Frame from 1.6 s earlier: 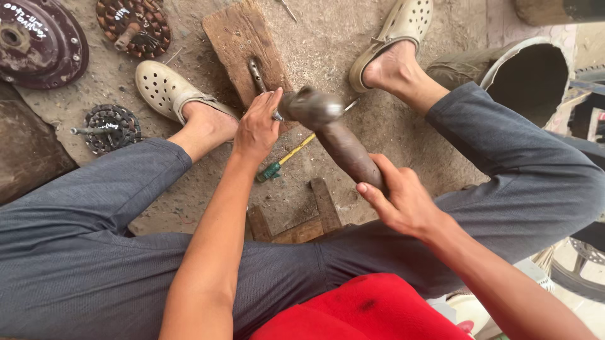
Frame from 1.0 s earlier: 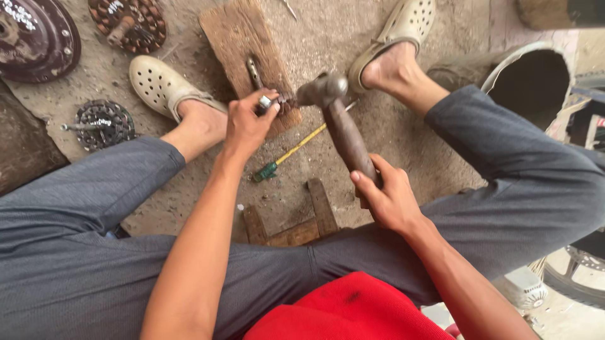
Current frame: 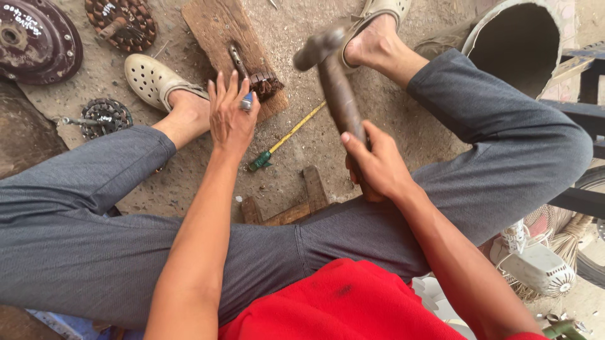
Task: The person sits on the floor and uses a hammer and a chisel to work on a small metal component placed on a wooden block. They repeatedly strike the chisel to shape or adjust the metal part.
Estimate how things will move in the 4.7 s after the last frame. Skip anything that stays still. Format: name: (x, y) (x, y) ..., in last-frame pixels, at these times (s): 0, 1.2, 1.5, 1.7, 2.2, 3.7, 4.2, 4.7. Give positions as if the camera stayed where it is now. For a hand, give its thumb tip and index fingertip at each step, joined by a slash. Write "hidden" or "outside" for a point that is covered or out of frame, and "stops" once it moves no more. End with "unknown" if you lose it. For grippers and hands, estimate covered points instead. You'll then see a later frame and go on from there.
ball-peen hammer with wooden handle: (339, 99) (325, 90) (314, 100) (312, 103) (304, 110) (327, 128) stops
blue-handled chisel: (247, 100) (244, 105) (243, 103) (243, 105) (252, 103) (183, 105) (177, 105) (191, 108)
left hand: (252, 96)/(245, 79) (253, 99)/(247, 92) (251, 98)/(244, 92) (252, 99)/(247, 93) (257, 97)/(253, 96) (190, 106)/(188, 115) (194, 105)/(192, 113) (198, 105)/(194, 117)
right hand: (344, 135)/(349, 139) (331, 127)/(338, 117) (326, 132)/(336, 120) (323, 135)/(335, 121) (320, 144)/(331, 124) (308, 101)/(307, 72) (317, 67)/(315, 31) (312, 83)/(307, 42)

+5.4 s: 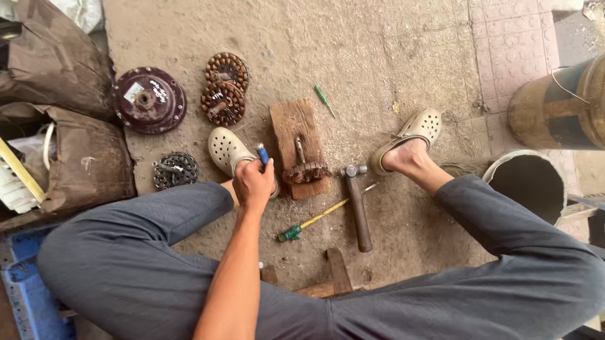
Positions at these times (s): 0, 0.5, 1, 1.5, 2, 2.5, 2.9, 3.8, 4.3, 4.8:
blue-handled chisel: (264, 158) (268, 149) (272, 152) (269, 151) (299, 156) (358, 169) (385, 187) (351, 203) (334, 179) (323, 180)
rusty motor stator with shaft: (306, 171) (306, 171) (309, 177) (316, 178) (313, 169) (321, 166) (321, 164) (318, 172) stops
left hand: (263, 159)/(255, 167) (279, 150)/(271, 155) (279, 155)/(273, 162) (277, 152)/(270, 157) (302, 162)/(295, 159) (315, 177)/(314, 147) (308, 171)/(312, 158) (306, 173)/(312, 158) (310, 169)/(315, 156) (311, 165)/(316, 158)
right hand: (367, 159)/(366, 134) (355, 163)/(352, 135) (321, 173)/(314, 171) (334, 175)/(327, 168) (334, 167)/(329, 146) (377, 172)/(379, 162) (405, 202)/(403, 190) (356, 209)/(356, 201) (338, 194)/(335, 181) (331, 205)/(324, 188)

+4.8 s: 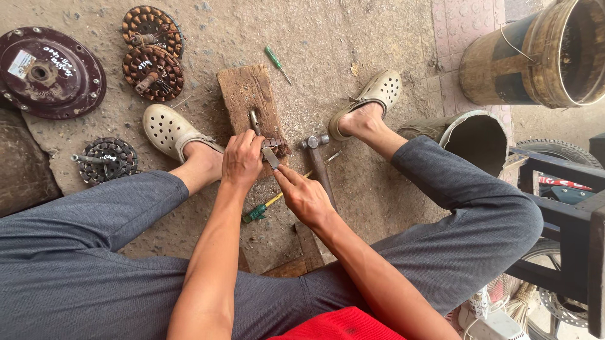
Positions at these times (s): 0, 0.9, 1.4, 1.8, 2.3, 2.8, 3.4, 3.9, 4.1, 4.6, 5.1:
ball-peen hammer with wooden handle: (321, 173) (321, 173) (321, 173) (322, 172) (331, 151) (325, 166) (326, 185) (329, 180) (365, 172) (330, 175) (386, 169)
blue-handled chisel: (275, 162) hidden hidden (270, 155) (267, 150) (274, 144) (275, 151) (276, 158) (283, 141) (281, 149) (276, 137)
left hand: (258, 146)/(262, 137) (269, 149)/(262, 147) (266, 148)/(262, 149) (258, 156)/(274, 139) (262, 154)/(277, 138) (274, 148)/(268, 143) (271, 156)/(274, 141) (271, 147)/(279, 134) (274, 151)/(272, 145) (276, 145)/(278, 132) (275, 162)/(276, 148)
right hand: (289, 186)/(278, 170) (270, 145)/(265, 136) (263, 162)/(258, 137) (308, 179)/(334, 168) (333, 168)/(341, 172) (350, 204)/(360, 189) (347, 222)/(354, 197) (349, 216)/(361, 198) (360, 215)/(365, 196) (349, 213)/(362, 204) (357, 215)/(361, 213)

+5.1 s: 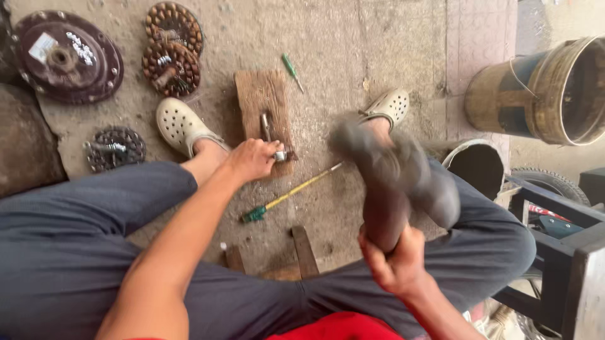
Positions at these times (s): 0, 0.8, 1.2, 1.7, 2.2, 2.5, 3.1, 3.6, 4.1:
ball-peen hammer with wooden handle: (386, 198) (315, 209) (319, 219) (335, 211) (337, 197) (325, 196) (337, 159) (297, 182) (297, 182)
blue-handled chisel: (279, 155) (276, 176) (275, 186) (283, 174) (282, 177) (282, 177) (277, 163) (283, 168) (287, 151)
rusty motor stator with shaft: (275, 151) (275, 151) (275, 151) (275, 151) (275, 151) (275, 151) (275, 151) (280, 166) (280, 164)
left hand: (275, 178)/(278, 165) (276, 178)/(280, 164) (271, 170)/(276, 161) (274, 175)/(284, 165) (280, 175)/(282, 162) (271, 164)/(282, 155) (267, 173)/(280, 146) (266, 170)/(273, 155) (266, 167)/(273, 154)
right hand: (356, 240)/(358, 238) (336, 249)/(349, 240) (337, 253)/(348, 237) (342, 253)/(357, 243) (345, 240)/(351, 230) (344, 238)/(354, 224) (337, 193)/(348, 194) (296, 178)/(304, 152) (294, 137)/(295, 133)

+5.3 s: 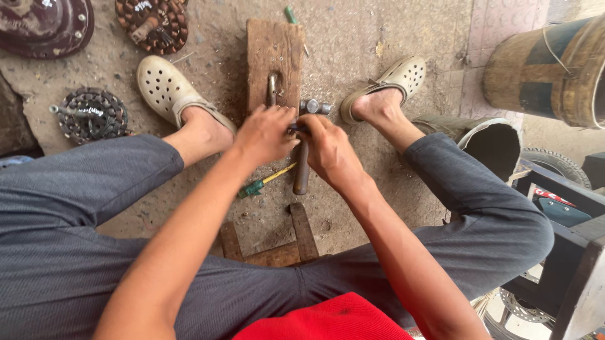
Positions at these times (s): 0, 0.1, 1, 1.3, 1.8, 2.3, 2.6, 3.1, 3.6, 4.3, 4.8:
ball-peen hammer with wooden handle: (303, 151) (303, 151) (351, 120) (383, 169) (356, 175) (332, 154) (342, 130) (333, 150) stops
blue-handled chisel: (297, 127) (297, 134) (291, 124) (297, 119) (294, 129) (293, 126) (297, 124) (297, 114) (294, 104) (304, 102) (338, 126)
rusty motor stator with shaft: (276, 123) (277, 123) (288, 121) (288, 121) (288, 121) (288, 121) (288, 121) (286, 122) (288, 119) (292, 124) (292, 121)
left hand: (290, 138)/(289, 111) (292, 133)/(295, 112) (294, 125)/(300, 110) (293, 127)/(300, 109) (292, 123)/(302, 102) (292, 130)/(295, 116) (292, 134)/(300, 113) (267, 124)/(282, 106) stops
right hand: (301, 134)/(297, 125) (305, 139)/(296, 125) (337, 139)/(331, 150) (369, 215)/(366, 210) (361, 224)/(358, 230) (335, 192)/(332, 202) (338, 152)/(348, 158) (311, 120)/(295, 115) (289, 105)/(289, 98) (303, 87)/(304, 88) (345, 128)/(345, 120)

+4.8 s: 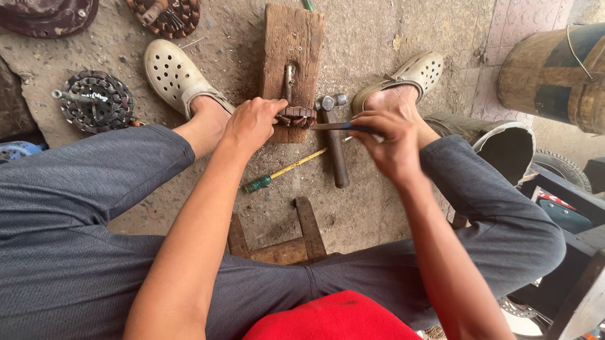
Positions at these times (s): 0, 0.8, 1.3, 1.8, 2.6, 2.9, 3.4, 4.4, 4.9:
ball-peen hammer with wooden handle: (335, 142) (335, 142) (336, 123) (386, 169) (422, 159) (375, 139) (351, 147) (339, 149) (339, 149)
blue-handled chisel: (344, 126) (324, 109) (300, 120) (304, 114) (303, 120) (296, 90) (291, 47) (327, 130) (327, 127)
left hand: (263, 117)/(285, 101) (304, 120)/(304, 103) (285, 116)/(305, 95) (294, 119)/(305, 96) (302, 123)/(310, 100) (300, 102)/(296, 99) (298, 67)/(299, 44) (279, 117)/(287, 105) (288, 114)/(293, 107)
right hand: (351, 128)/(351, 119) (335, 124)/(362, 82) (334, 148)/(348, 148) (381, 213)/(375, 208) (421, 214)/(401, 220) (375, 164)/(370, 180) (354, 182)/(365, 178) (329, 139)/(334, 129) (333, 136)/(334, 127)

